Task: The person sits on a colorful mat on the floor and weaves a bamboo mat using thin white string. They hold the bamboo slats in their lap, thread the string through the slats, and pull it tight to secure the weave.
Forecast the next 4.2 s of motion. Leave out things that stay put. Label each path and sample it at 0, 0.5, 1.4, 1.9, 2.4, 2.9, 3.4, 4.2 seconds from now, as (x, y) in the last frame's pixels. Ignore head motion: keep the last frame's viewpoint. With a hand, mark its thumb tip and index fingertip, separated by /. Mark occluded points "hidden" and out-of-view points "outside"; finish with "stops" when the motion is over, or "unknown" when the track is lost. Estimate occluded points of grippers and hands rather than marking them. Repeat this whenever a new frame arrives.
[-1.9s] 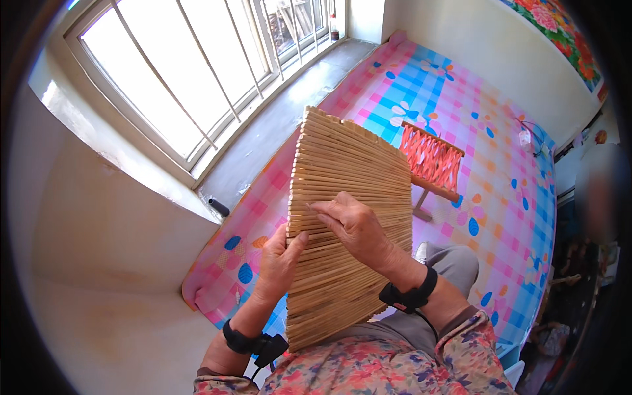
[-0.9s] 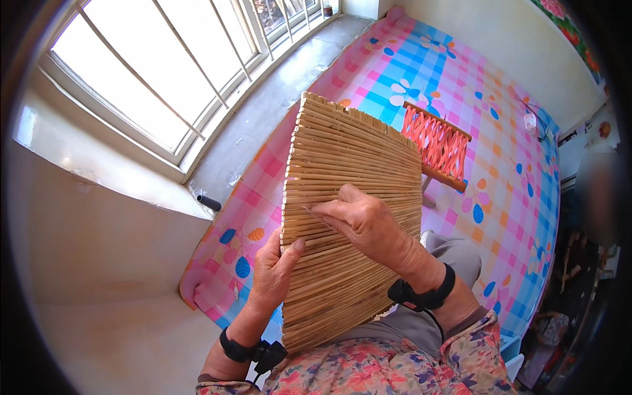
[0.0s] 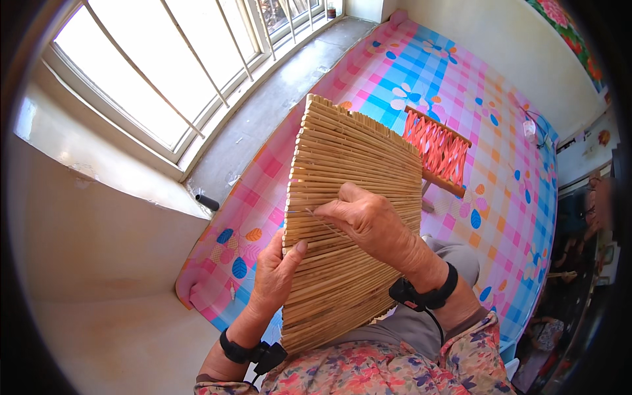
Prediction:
bamboo slat mat: (348, 215) (363, 223) (449, 294) (457, 296) (455, 303) stops
needle with white string: (304, 211) (344, 217) hidden hidden hidden hidden hidden hidden
left hand: (305, 242)/(303, 223) (337, 259)/(332, 229) (435, 329)/(451, 309) (436, 344)/(456, 318) (433, 356)/(452, 332) stops
right hand: (328, 220)/(322, 213) (369, 228)/(363, 226) (464, 327)/(461, 318) (467, 338)/(461, 333) (460, 355)/(457, 353) (460, 356)/(460, 352) (463, 360)/(461, 355) (465, 354)/(465, 348)

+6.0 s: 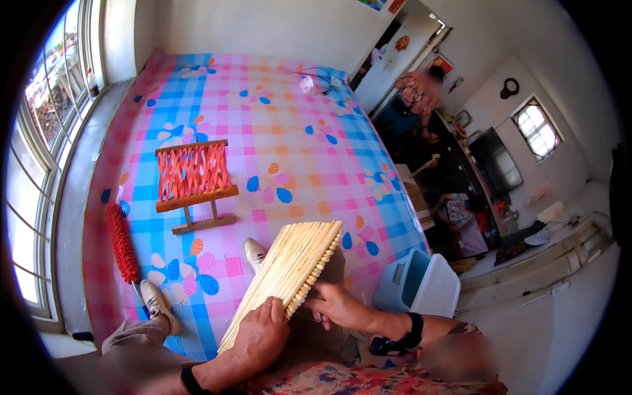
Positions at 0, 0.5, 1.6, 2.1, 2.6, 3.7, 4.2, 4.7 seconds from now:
bamboo slat mat: (284, 272) (289, 272) (218, 273) (187, 297) (173, 307) (174, 300) (169, 297) (174, 304)
left hand: (280, 320)/(277, 312) (282, 317)/(281, 307) (197, 280)/(197, 270) (162, 304)/(165, 294) (153, 308)/(157, 303) (163, 317)/(165, 304) (162, 320)/(165, 313) (162, 327)/(167, 320)
right hand: (301, 301)/(297, 296) (301, 299)/(297, 302) (316, 243)/(317, 225) (228, 309)/(222, 298) (217, 331)/(208, 318) (184, 301)/(187, 306) (167, 303)/(174, 312) (187, 266)/(187, 277)

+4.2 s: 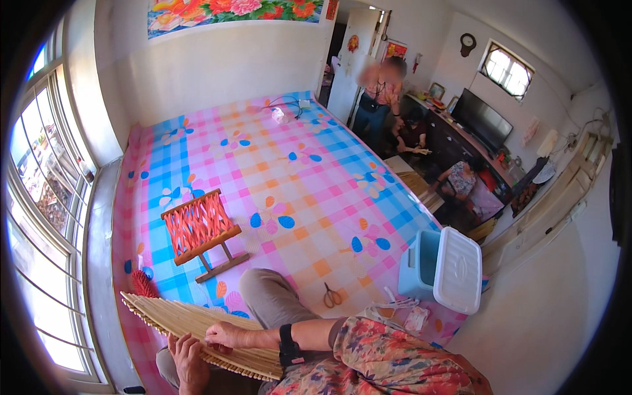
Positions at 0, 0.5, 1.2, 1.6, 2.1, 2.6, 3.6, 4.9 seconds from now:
needle with white string: hidden (208, 323) (245, 299) (227, 324) (216, 345) (218, 339) (226, 321) (215, 290)
left hand: (200, 353)/(201, 346) (202, 359)/(204, 351) (203, 358)/(207, 346) (200, 362)/(199, 346) (208, 364)/(207, 350) (209, 362)/(209, 347) (199, 359)/(197, 344) (195, 373)/(190, 354)
right hand: (203, 339)/(211, 345) (212, 302)/(214, 312) (251, 232)/(248, 236) (219, 294)/(207, 281) (219, 345)/(222, 345) (187, 319)/(193, 333) (244, 300)/(247, 304) (233, 228)/(235, 227)

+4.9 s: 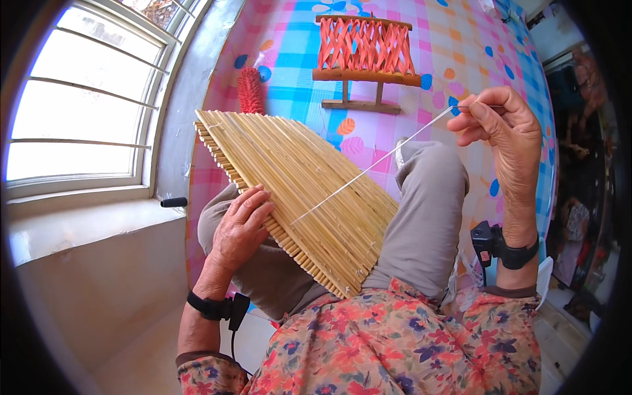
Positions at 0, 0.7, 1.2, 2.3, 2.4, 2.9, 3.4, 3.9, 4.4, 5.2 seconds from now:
bamboo slat mat: (301, 193) (298, 190) (296, 188) (294, 188) stops
needle with white string: (380, 160) (303, 205) (291, 230) (290, 232) (291, 232) (295, 229) (306, 218) (316, 214) (315, 216) (313, 219)
left hand: (262, 227)/(271, 205) (265, 230)/(272, 206) (262, 236)/(271, 210) (262, 242)/(269, 212) (262, 241)/(270, 211) (267, 235)/(274, 209) (286, 225)/(287, 198) (289, 231)/(288, 207) (291, 230)/(291, 209) (288, 230)/(289, 213)
right hand: (474, 101)/(474, 101) (315, 199)/(307, 197) (303, 232)/(294, 228) (303, 233)/(293, 229) (304, 233)/(294, 229) (307, 227)/(299, 225) (318, 217)/(311, 213) (333, 215)/(324, 208) (332, 216)/(326, 210) (332, 218)/(323, 214)

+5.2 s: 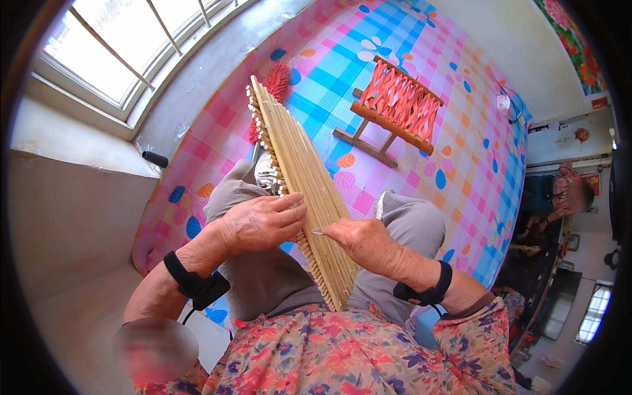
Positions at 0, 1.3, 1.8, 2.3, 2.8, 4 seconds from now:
bamboo slat mat: (308, 197) (326, 187) (350, 176) (357, 170) (338, 190) (329, 208)
needle with white string: (318, 233) (347, 216) hidden hidden hidden hidden
left hand: (290, 236)/(300, 220) (324, 217)/(340, 200) (366, 180)/(393, 175) (370, 175)/(385, 159) (346, 224)/(359, 208) (334, 244)/(336, 231)
right hand: (337, 238)/(329, 232) (355, 220)/(351, 214) (396, 228)/(403, 205) (406, 225)/(408, 200) (372, 263)/(372, 238) (360, 248)/(356, 245)

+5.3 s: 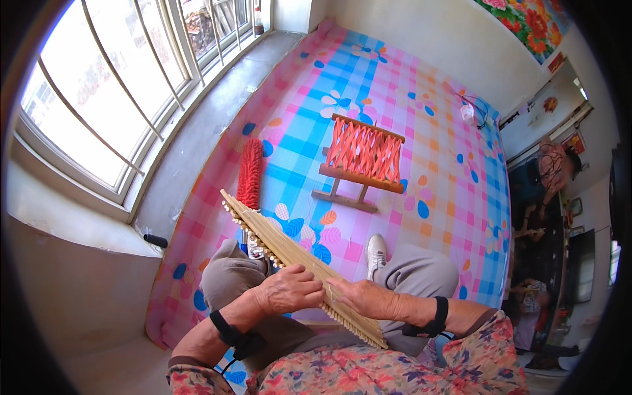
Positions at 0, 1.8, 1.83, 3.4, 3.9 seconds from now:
bamboo slat mat: (301, 269) (389, 258) (394, 258) (393, 226) (397, 208)
needle with white string: hidden hidden hidden (380, 215) (408, 203)
left hand: (315, 302)/(317, 293) (348, 259)/(344, 249) (352, 261)/(349, 251) (379, 256)/(388, 239) (394, 225)/(393, 214)
right hand: (336, 301)/(328, 278) (374, 276)/(373, 266) (377, 269)/(376, 259) (369, 245)/(359, 240) (402, 225)/(387, 231)

